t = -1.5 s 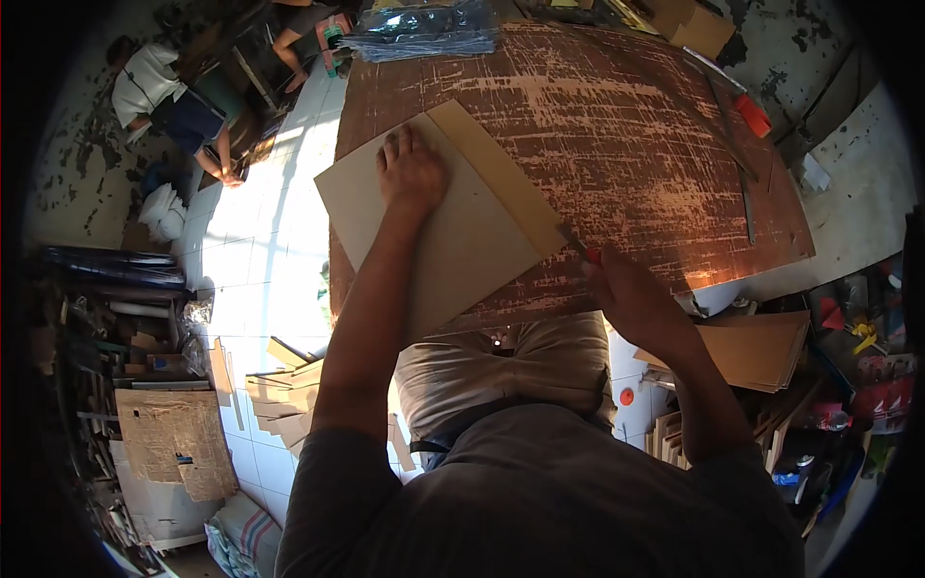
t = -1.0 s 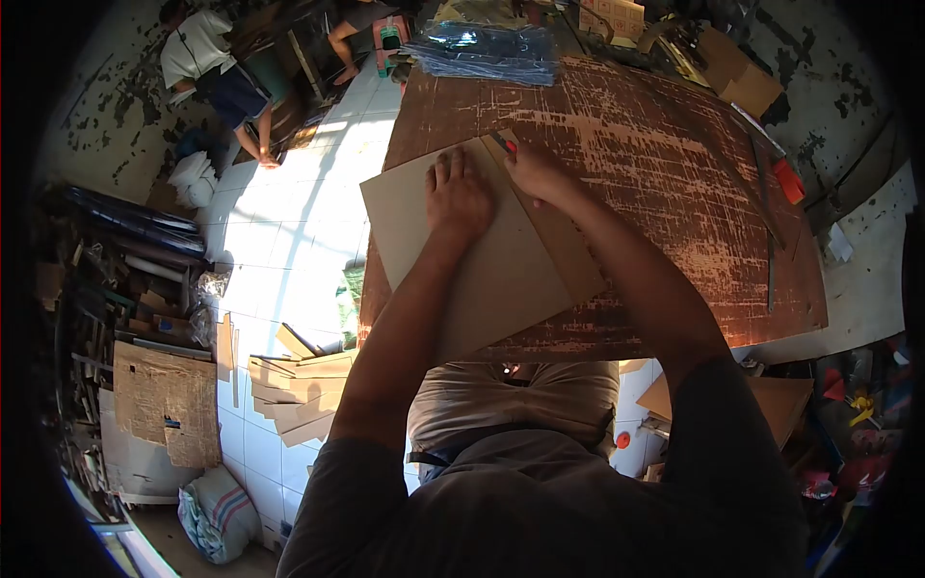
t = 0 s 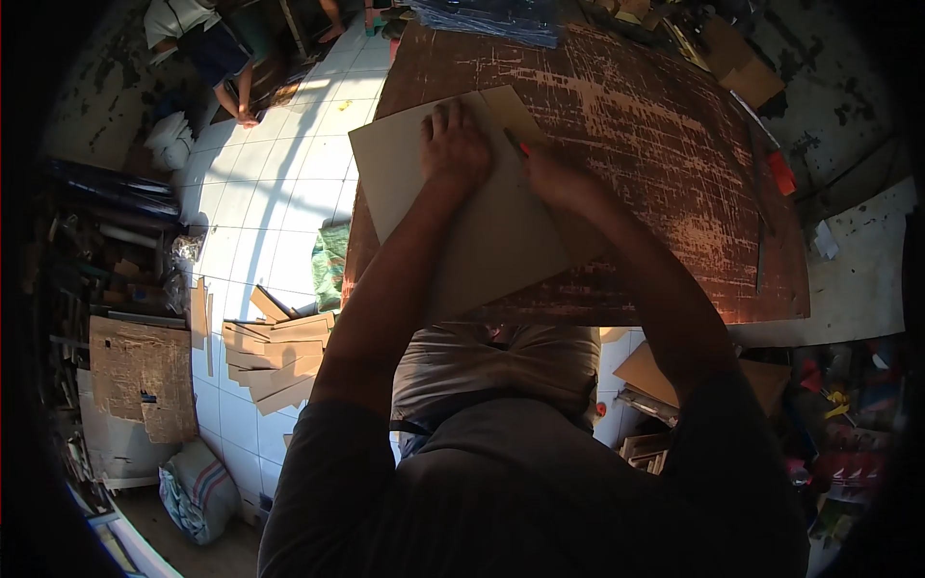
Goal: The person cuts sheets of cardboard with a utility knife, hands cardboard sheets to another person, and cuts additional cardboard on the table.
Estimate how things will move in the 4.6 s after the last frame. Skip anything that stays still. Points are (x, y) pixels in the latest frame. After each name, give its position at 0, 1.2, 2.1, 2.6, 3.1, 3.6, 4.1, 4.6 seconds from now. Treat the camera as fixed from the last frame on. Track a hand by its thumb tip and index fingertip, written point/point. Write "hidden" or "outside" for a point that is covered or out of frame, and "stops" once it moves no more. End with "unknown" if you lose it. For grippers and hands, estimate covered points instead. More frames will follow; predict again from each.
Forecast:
red utility knife: (522, 149) (518, 98) (502, 112) (554, 186) (510, 91) (491, 97) (501, 107) (549, 89)
small brown cardboard sheet: (567, 228) (560, 202) (564, 211) (528, 144) (559, 199) (559, 207) hidden hidden
right hand: (527, 164)/(537, 170) (514, 106)/(522, 124) (496, 123)/(513, 135) (553, 198)/(565, 203) (504, 99)/(519, 117) (493, 102)/(497, 99) (506, 124)/(519, 137) (545, 99)/(549, 115)

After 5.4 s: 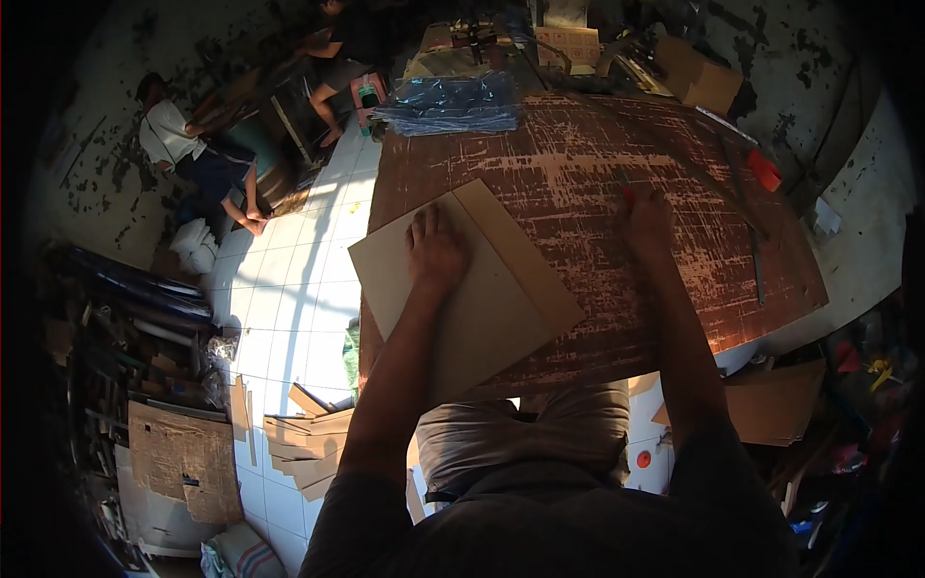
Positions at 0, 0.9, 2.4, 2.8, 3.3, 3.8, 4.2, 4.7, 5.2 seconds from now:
red utility knife: (629, 197) (638, 213) stops
narrow cardboard strip: (522, 253) (568, 200) (618, 252) (468, 323) (734, 246) (447, 357) (403, 336) (287, 444) hidden
left hand: (459, 228)/(436, 204) (458, 228)/(435, 205) (419, 230)/(415, 208) (354, 288)/(382, 249) (315, 309)/(333, 267) (315, 301)/(342, 255) (407, 360)/(419, 333) (240, 451)/(231, 455) (418, 401)/(405, 387)
right hand: (619, 199)/(640, 194) (631, 264)/(623, 273) (608, 340)/(599, 325) (534, 415)/(540, 374) (642, 355)/(662, 296) (509, 456)/(512, 398) (476, 427)/(477, 351) (543, 323)/(554, 289) (524, 332)/(538, 292)

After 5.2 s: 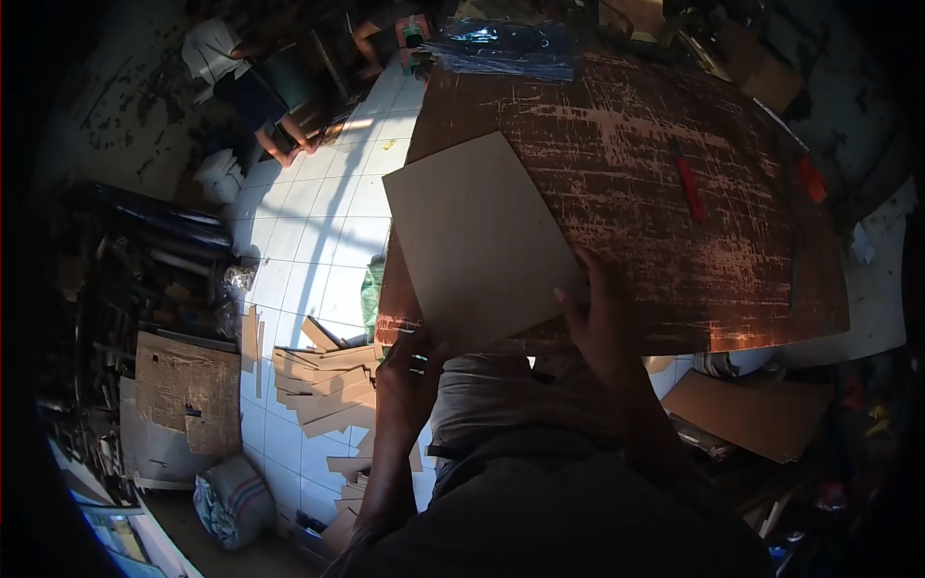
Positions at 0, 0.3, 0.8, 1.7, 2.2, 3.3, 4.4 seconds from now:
grey cardboard template: (480, 241) (483, 249) (474, 231) (369, 232) (482, 226) (513, 243) (513, 241)
small brown cardboard sheet: hidden hidden (511, 341) (510, 51) stops
left hand: (442, 348)/(429, 331) (412, 343)/(417, 332) (413, 339)/(416, 323) (330, 355)/(332, 331) (382, 308)/(391, 294) (421, 320)/(418, 297) (419, 315)/(414, 294)
right hand: (566, 288)/(587, 248) (571, 278)/(582, 247) (572, 301)/(559, 278) (576, 53)/(578, 63) (754, 207)/(738, 199) (687, 301)/(697, 287) (702, 306)/(705, 286)

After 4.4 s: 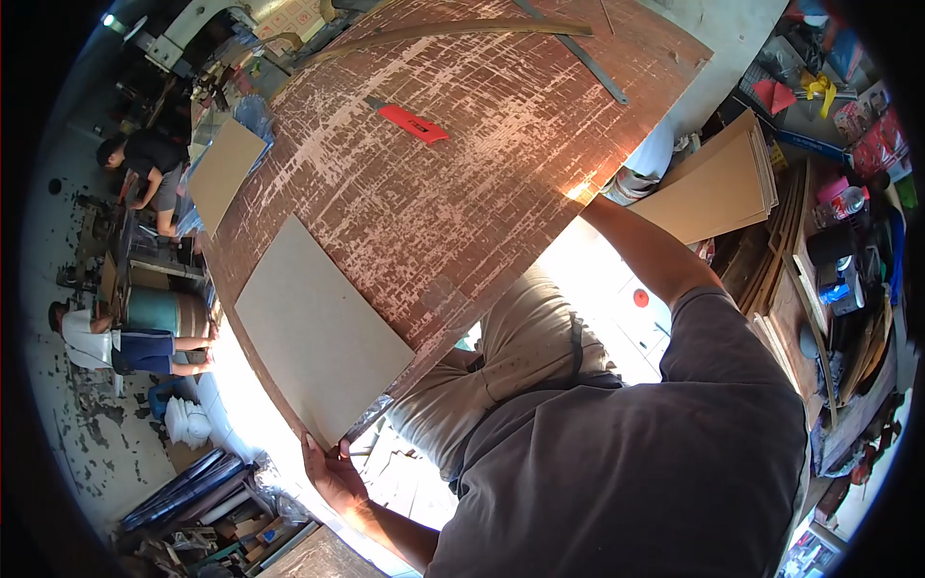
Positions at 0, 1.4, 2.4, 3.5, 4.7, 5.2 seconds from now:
right hand: (541, 183)/(528, 164) (583, 197)/(576, 184) (572, 198)/(558, 180) unknown

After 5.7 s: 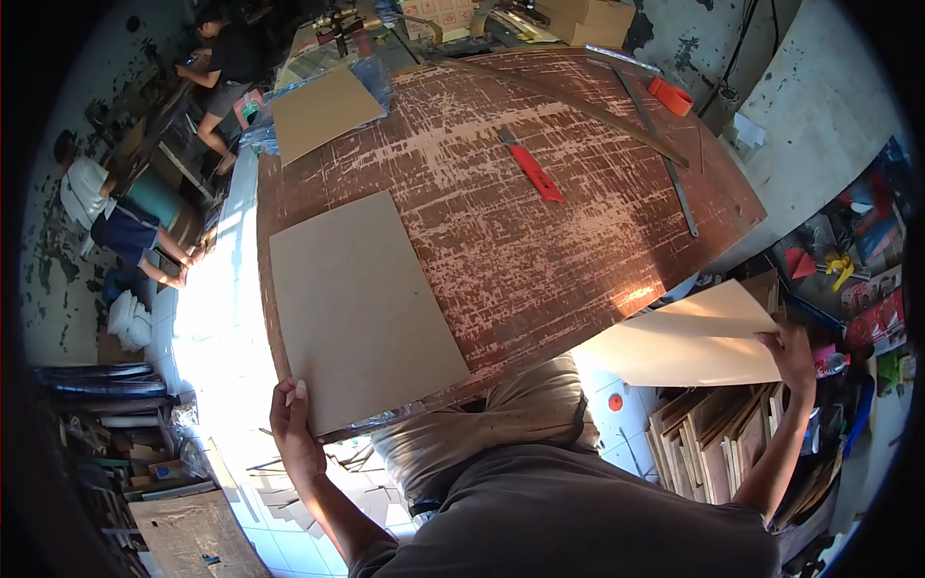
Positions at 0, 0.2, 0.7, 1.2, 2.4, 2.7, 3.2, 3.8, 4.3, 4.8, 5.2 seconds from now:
red utility knife: (533, 171) (533, 171) (533, 171) (533, 171) (533, 171) (533, 171) (533, 171) (533, 171) (533, 171) (514, 156) (504, 152)
grey cardboard template: (361, 312) (364, 311) (362, 314) (362, 305) (352, 305) (339, 296) (265, 300) (242, 390) (288, 384) (288, 376) (292, 377)
large brown cardboard sheet: (691, 341) (723, 343) (759, 366) (791, 378) (840, 341) (839, 328) (723, 224) (475, 287) (476, 295) (443, 313) (437, 312)
left hand: (302, 387)/(303, 382) (305, 373)/(308, 364) (306, 364)/(314, 373) (300, 354)/(307, 353) (293, 359)/(297, 360) (282, 363)/(285, 361) (233, 398)/(234, 383) (230, 481)/(231, 468) (252, 454)/(256, 453) (252, 441)/(252, 437) (255, 438)/(251, 431)
right hand: (763, 336)/(763, 321) (814, 336)/(818, 321) (889, 334)/(888, 340) unknown

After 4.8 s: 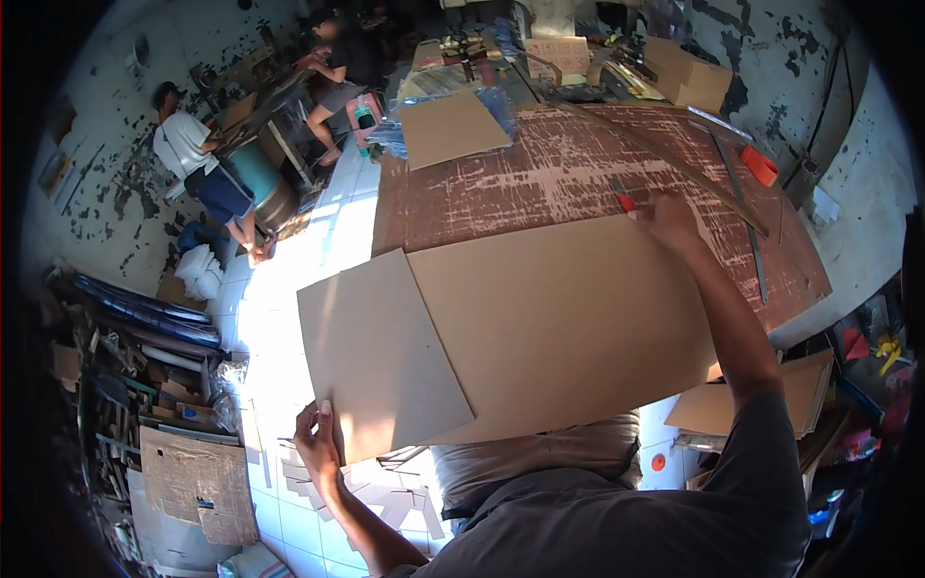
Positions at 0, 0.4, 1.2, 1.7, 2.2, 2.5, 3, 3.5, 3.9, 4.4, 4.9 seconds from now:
red utility knife: (627, 204) (612, 197) (667, 154) (739, 238) (723, 230) (706, 232) (686, 249) stops
grey cardboard template: (379, 355) (382, 357) (390, 353) (446, 319) (450, 316) (446, 315) (430, 322) stops
large brown cardboard sheet: (542, 329) (533, 330) (547, 304) (579, 278) (584, 274) (567, 285) (527, 289) stops
left hand: (324, 403)/(322, 401) (327, 402)/(322, 396) (329, 393)/(341, 386) (388, 354)/(391, 371) (387, 346)/(378, 350) (386, 347)/(375, 345) (404, 423)/(367, 375) (393, 419)/(378, 381) (386, 413)/(385, 382) (392, 410)/(385, 380) (373, 319)/(365, 310)
right hand: (633, 211)/(650, 208) (618, 206)/(627, 193) (664, 141)/(674, 147) (737, 231)/(745, 237) (721, 228)/(729, 230) (709, 222)/(723, 211) (525, 360)/(512, 315) (514, 391)/(494, 334) (521, 387)/(501, 342) stops

